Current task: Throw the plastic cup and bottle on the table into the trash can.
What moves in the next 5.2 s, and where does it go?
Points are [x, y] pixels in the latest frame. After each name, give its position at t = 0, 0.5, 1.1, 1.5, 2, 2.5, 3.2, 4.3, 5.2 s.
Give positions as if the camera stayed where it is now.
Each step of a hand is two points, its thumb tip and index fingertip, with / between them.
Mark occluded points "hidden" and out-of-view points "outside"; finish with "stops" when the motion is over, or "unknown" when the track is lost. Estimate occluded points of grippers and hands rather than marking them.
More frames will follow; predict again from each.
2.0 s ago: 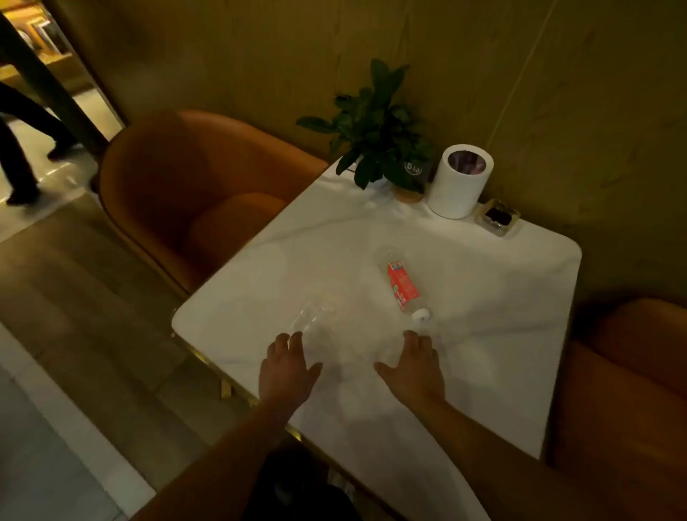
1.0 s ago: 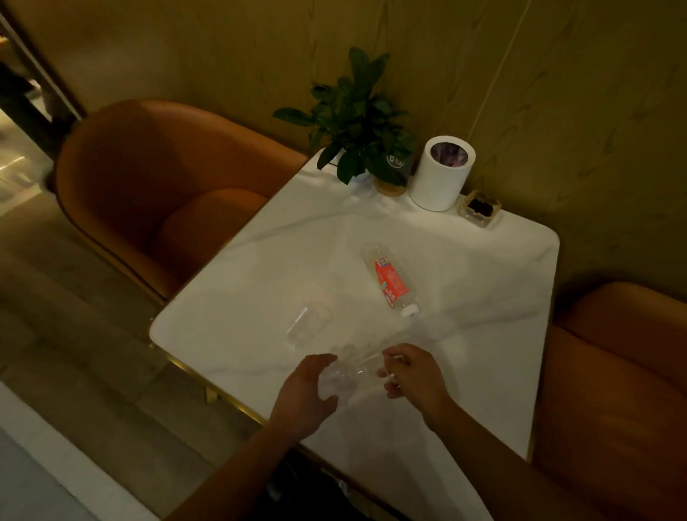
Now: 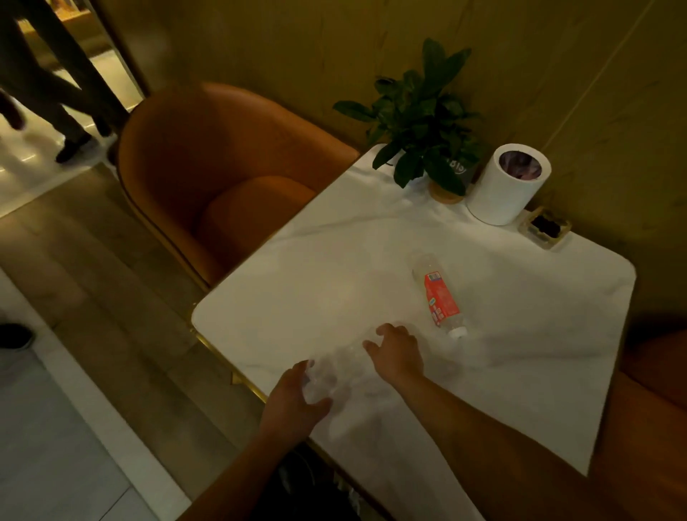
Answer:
clear bottle with red label: [438, 297] [438, 297] [438, 297] [438, 297] [437, 295] [430, 313] [378, 377] outside [288, 497]
clear plastic cup: [320, 382] [331, 373] [370, 361] [365, 358] [344, 346] [336, 350] [306, 428] outside outside
clear plastic cup: [324, 378] [336, 370] [372, 358] [369, 355] [346, 344] [338, 347] [308, 423] outside outside
clear plastic cup: [360, 350] [366, 355] [385, 356] [379, 351] [354, 334] [346, 339] [319, 446] outside outside
left hand: [335, 400]/[313, 360] [341, 393]/[326, 353] [381, 383]/[365, 339] [374, 376]/[354, 335] [357, 364]/[336, 334] [347, 368]/[325, 337] [328, 443]/[299, 413] outside outside
right hand: [365, 340]/[377, 334] [383, 346]/[387, 355] [384, 354]/[387, 332] [427, 323]/[435, 310] [431, 317]/[460, 297] [425, 334]/[446, 318] [389, 417]/[404, 378] outside outside/[276, 495]

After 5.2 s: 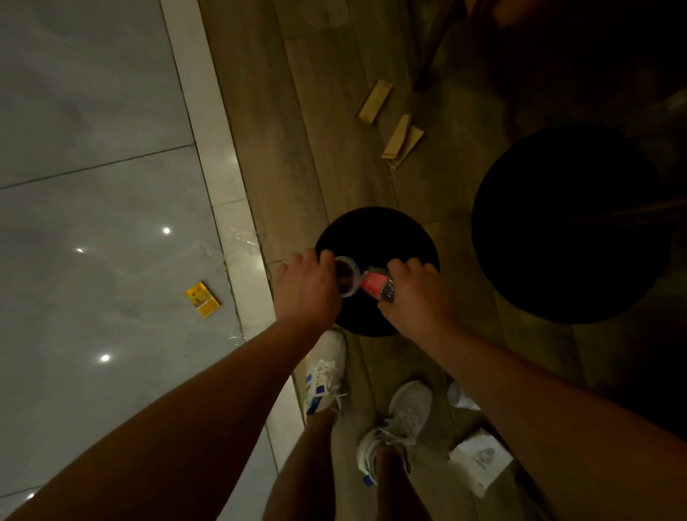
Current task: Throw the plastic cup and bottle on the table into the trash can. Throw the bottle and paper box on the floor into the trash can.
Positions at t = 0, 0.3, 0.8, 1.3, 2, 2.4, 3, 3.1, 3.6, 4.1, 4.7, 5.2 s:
white AD bottle with green cap: [463, 397] [463, 397] [463, 397] [463, 397] [463, 397] [463, 397] [463, 397] [463, 397] [463, 397] [463, 397] [489, 397] [480, 392]
white paper box with logo: [481, 461] [481, 461] [481, 461] [481, 461] [481, 461] [481, 461] [481, 461] [481, 461] [481, 461] [481, 461] [484, 452] [472, 447]
left hand: [335, 289]/[325, 264] [345, 291]/[341, 264] [348, 293]/[343, 268] [351, 326]/[344, 297] outside outside outside outside outside [499, 486]/[507, 450] [477, 419]/[496, 392] [474, 422]/[484, 386]
right hand: [380, 305]/[392, 271] [378, 306]/[389, 277] [380, 305]/[389, 285] [394, 344]/[400, 318] outside outside outside outside outside [496, 516]/[528, 512] [456, 446]/[507, 451] [467, 445]/[515, 460]

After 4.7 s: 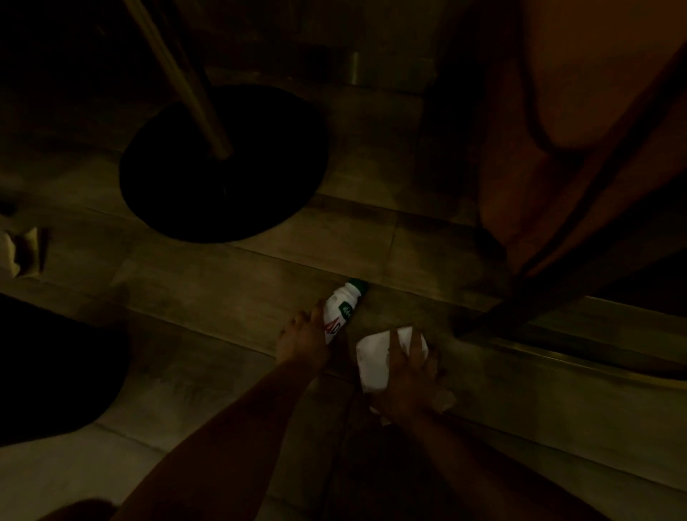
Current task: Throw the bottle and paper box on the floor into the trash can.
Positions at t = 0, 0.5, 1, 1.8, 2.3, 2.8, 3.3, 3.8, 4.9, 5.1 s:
white AD bottle with green cap: [337, 313] [323, 321] [319, 315] hidden hidden hidden hidden hidden outside outside
white paper box with logo: [389, 360] [386, 373] [380, 376] hidden hidden hidden hidden hidden outside outside
left hand: [338, 344]/[317, 300] [334, 349]/[304, 311] [319, 352]/[293, 303] unknown
right hand: [361, 395]/[398, 330] [377, 378]/[423, 327] [386, 359]/[395, 341] unknown

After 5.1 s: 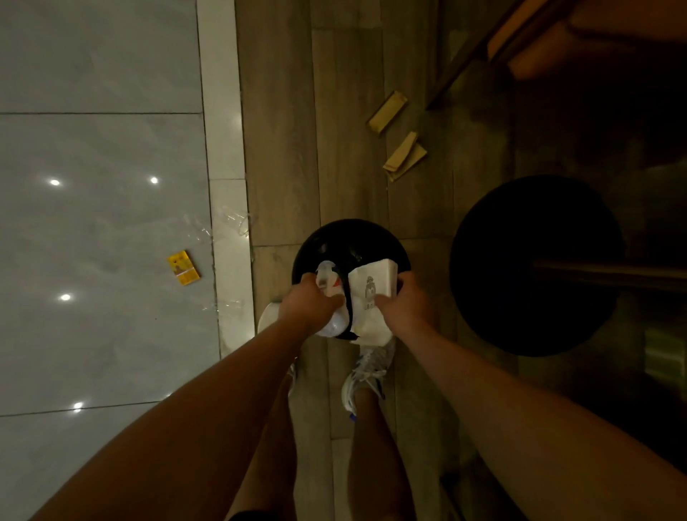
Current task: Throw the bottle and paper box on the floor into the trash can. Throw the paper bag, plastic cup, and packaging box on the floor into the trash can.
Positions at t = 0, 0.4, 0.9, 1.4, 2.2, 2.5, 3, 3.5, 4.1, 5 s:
white paper box with logo: [371, 300] [372, 270] [350, 277] stops
left hand: [341, 293]/[317, 279] [334, 303]/[321, 290] [317, 311]/[306, 296] [228, 440]/[215, 370] outside outside outside outside outside [380, 106]/[393, 119]
right hand: [375, 295]/[395, 282] [366, 301]/[379, 296] [370, 327]/[382, 320] [407, 419]/[427, 392] [208, 281]/[260, 270] [215, 106]/[262, 128] outside outside outside [381, 148]/[400, 159]

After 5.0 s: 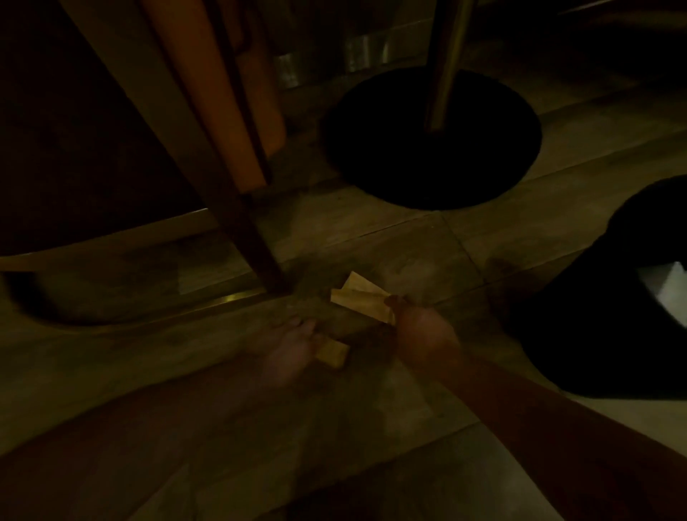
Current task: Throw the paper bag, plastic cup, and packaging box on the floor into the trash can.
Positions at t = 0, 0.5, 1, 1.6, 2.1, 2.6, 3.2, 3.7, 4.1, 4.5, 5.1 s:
brown paper bag: [325, 349] [322, 346] [375, 341] [520, 458] outside [518, 506] outside outside outside outside outside
pair of brown paper bags: [364, 298] [356, 309] [462, 327] [535, 420] [654, 516] [511, 492] outside outside outside outside outside
left hand: [311, 357]/[323, 332] [310, 353]/[318, 327] [361, 347]/[374, 327] [490, 461]/[544, 434] outside [539, 504]/[558, 513] outside outside outside outside outside
right hand: [384, 332]/[387, 299] [389, 318]/[383, 307] [507, 358]/[517, 338] [595, 414]/[585, 394] outside outside outside outside outside outside outside

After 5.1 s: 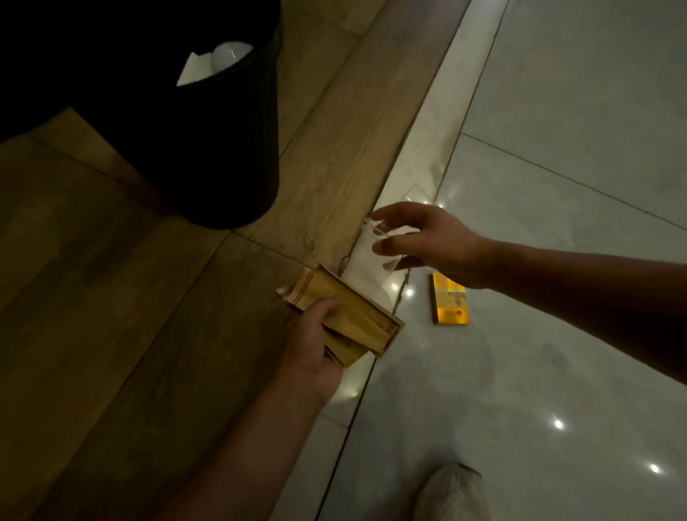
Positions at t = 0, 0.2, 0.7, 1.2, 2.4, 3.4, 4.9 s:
brown paper bag: [339, 318] [323, 296] [321, 301] [321, 298] [305, 289] [302, 293] [33, 444]
pair of brown paper bags: [343, 313] [327, 291] [325, 297] [325, 294] [310, 285] [306, 289] [60, 428]
clear plastic cup: [384, 243] [367, 200] [325, 232] [337, 230] [321, 227] [325, 237] [221, 226]
clear plastic cup: [377, 251] [357, 209] [321, 242] [332, 239] [317, 236] [320, 242] [223, 277]
clear plastic cup: [421, 205] [421, 205] [421, 205] [415, 206] [337, 209] [333, 233] [259, 251]
small yellow packaging box: [451, 300] [451, 300] [451, 300] [451, 300] [451, 300] [451, 300] [432, 397]
left hand: [341, 294]/[340, 279] [328, 275]/[324, 258] [304, 244]/[325, 241] [315, 245]/[325, 241] [307, 237]/[309, 231] [319, 246]/[312, 233] [157, 217]/[166, 237]
right hand: [376, 246]/[373, 215] [370, 194]/[369, 150] [324, 243]/[319, 186] [415, 220]/[420, 176] [349, 154]/[329, 169] [421, 296]/[453, 262] [401, 376]/[428, 330]

